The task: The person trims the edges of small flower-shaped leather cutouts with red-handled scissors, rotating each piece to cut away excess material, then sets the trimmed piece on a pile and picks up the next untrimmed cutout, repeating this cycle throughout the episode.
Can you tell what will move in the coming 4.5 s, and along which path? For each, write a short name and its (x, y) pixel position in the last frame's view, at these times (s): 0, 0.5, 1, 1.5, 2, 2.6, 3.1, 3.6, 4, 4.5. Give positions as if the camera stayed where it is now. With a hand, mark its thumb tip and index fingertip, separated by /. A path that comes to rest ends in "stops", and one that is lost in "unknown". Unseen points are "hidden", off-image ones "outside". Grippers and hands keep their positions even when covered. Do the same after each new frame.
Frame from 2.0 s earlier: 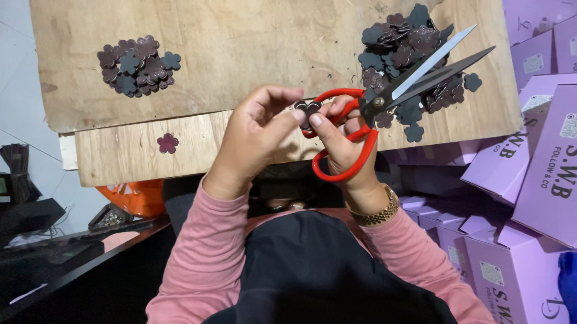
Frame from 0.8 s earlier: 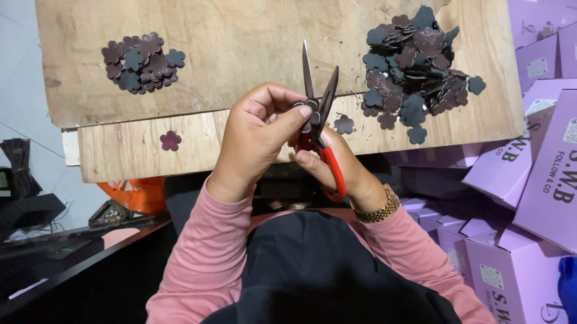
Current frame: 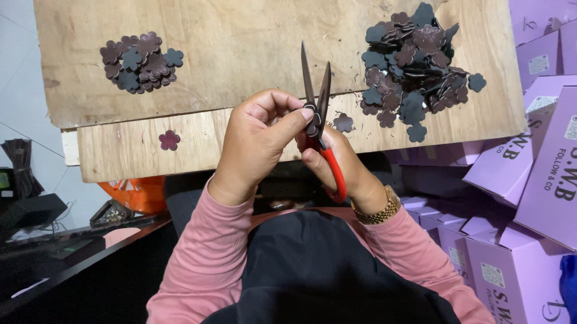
dark brown leather flower cutout: (309, 118) (306, 119) (305, 118) (303, 115) (304, 115) (304, 113) (301, 114) (292, 116) (286, 115) (279, 111)
left hand: (305, 113)/(304, 111) (302, 112)/(301, 110) (301, 114)/(299, 110) (299, 108)/(300, 108) (301, 108)/(301, 107) (300, 105)/(300, 105) (298, 107)/(299, 106) (295, 109)/(296, 107) (292, 110)/(292, 102) (289, 110)/(279, 92)
right hand: (305, 157)/(301, 144) (313, 165)/(301, 149) (312, 160)/(303, 151) (315, 160)/(303, 153) (312, 160)/(301, 146) (311, 157)/(302, 154) (312, 157)/(303, 157) stops

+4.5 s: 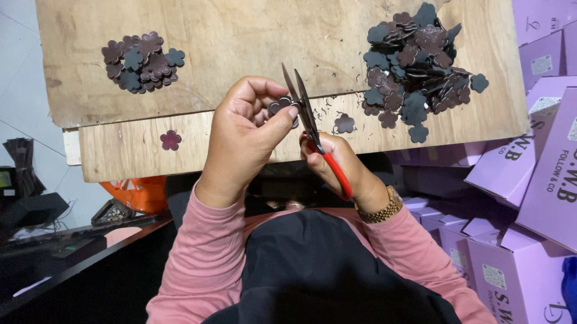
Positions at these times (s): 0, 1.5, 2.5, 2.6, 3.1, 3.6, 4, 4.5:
red-handled scissors: (310, 130) (311, 126) (308, 127) (312, 126) (326, 120) (315, 131) stops
dark brown leather flower cutout: (284, 111) (288, 103) (282, 99) (283, 99) (287, 99) (302, 106) (307, 113) (309, 115)
left hand: (294, 110)/(284, 92) (293, 106)/(278, 79) (289, 105)/(271, 77) (288, 102)/(273, 80) (288, 100)/(288, 91) (303, 105)/(301, 99) (309, 112)/(308, 106) (308, 112)/(308, 109)
right hand: (311, 159)/(308, 159) (314, 155)/(307, 157) (311, 157)/(308, 158) (314, 154)/(309, 156) (316, 144)/(305, 142) (300, 161)/(297, 142) (310, 155)/(299, 136) (316, 157)/(299, 141)

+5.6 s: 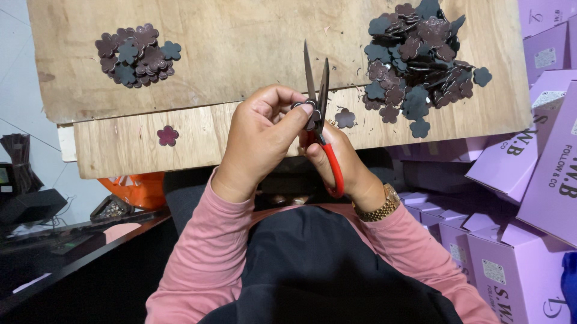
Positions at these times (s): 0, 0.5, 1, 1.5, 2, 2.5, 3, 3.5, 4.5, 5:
red-handled scissors: (317, 124) (317, 127) (316, 126) (323, 118) (315, 124) (314, 123) (315, 121) (349, 110) (393, 104) (331, 117)
dark brown leather flower cutout: (307, 113) (306, 115) (305, 113) (300, 110) (292, 106) (297, 106) (296, 104) (297, 110) (317, 104) (295, 101)
left hand: (306, 109)/(307, 106) (306, 108)/(305, 111) (306, 108)/(305, 111) (299, 108)/(299, 105) (299, 106)/(300, 103) (300, 105)/(301, 106) (301, 103)/(302, 105) (304, 115)/(304, 98) (315, 113)/(306, 105) (294, 102)/(296, 98)
right hand: (312, 151)/(301, 139) (311, 158)/(300, 138) (310, 153)/(302, 140) (325, 140)/(304, 137) (314, 159)/(296, 137) (309, 152)/(300, 138) (312, 151)/(299, 140) (318, 134)/(318, 132) (342, 120)/(350, 117) (309, 147)/(308, 138)

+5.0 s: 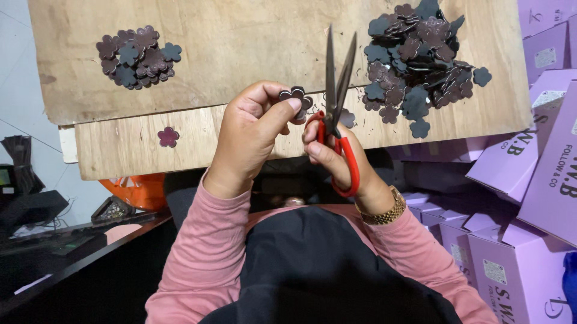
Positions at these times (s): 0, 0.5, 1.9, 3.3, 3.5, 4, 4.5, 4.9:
red-handled scissors: (332, 117) (314, 126) (312, 127) stops
dark brown leather flower cutout: (296, 102) (293, 109) (294, 113) (282, 108) (283, 106) (283, 104) stops
left hand: (294, 102)/(297, 98) (291, 106)/(292, 105) (295, 111)/(298, 111) (290, 107)/(291, 103) (290, 109)/(288, 100) (289, 111)/(273, 85) stops
right hand: (310, 148)/(309, 138) (300, 164)/(295, 145) (311, 158)/(307, 154) stops

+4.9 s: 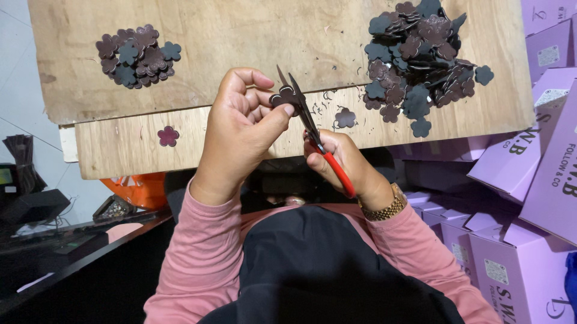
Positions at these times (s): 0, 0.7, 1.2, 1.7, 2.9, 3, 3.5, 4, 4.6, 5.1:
red-handled scissors: (309, 126) (321, 126) (351, 100) (356, 92) (356, 91) (355, 90) (356, 96) (357, 95) (358, 95) (356, 122)
dark brown leather flower cutout: (285, 100) (288, 101) (292, 87) (291, 79) (270, 107) (281, 113) (305, 107) (297, 100) (311, 111) (307, 141)
left hand: (288, 108)/(270, 82) (287, 103)/(281, 94) (269, 94)/(290, 71) (257, 78)/(292, 64) (269, 76)/(298, 88) (284, 89)/(298, 90) (273, 101)/(292, 70) (275, 122)/(271, 62) (302, 117)/(272, 63) (307, 143)/(283, 79)
right hand: (310, 161)/(309, 157) (320, 158)/(308, 152) (345, 111)/(328, 123) (356, 97)/(332, 111) (350, 97)/(330, 111) (348, 96)/(329, 110) (346, 101)/(330, 111) (346, 103)/(332, 113) (337, 101)/(326, 108) (314, 142)/(328, 126)

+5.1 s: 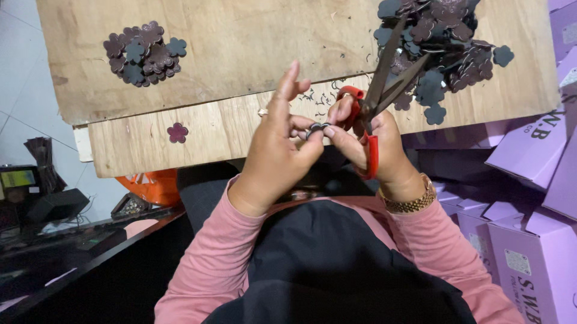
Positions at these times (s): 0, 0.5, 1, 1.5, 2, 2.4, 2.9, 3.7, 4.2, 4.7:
red-handled scissors: (369, 110) (373, 112) (330, 131) (320, 133) (320, 131) (318, 130) stops
dark brown leather flower cutout: (318, 131) (317, 108) (292, 110) (296, 114) (297, 113) (296, 113) (290, 110) (287, 109) (282, 105) (287, 113)
left hand: (318, 134)/(292, 68) (310, 110)/(313, 108) (292, 109)/(285, 102) (297, 114)/(288, 109) (298, 114)/(291, 109) (298, 114)/(291, 110) (292, 111)/(287, 103) (289, 111)/(272, 86) (283, 109)/(263, 81) (288, 115)/(268, 86)
right hand: (326, 132)/(340, 116) (330, 138)/(342, 127) (314, 163)/(312, 140) (309, 167)/(306, 139) (314, 161)/(317, 155) (316, 159)/(318, 157) (316, 159)/(322, 159) (316, 162)/(323, 162) (314, 161)/(326, 163) (317, 166)/(325, 159)

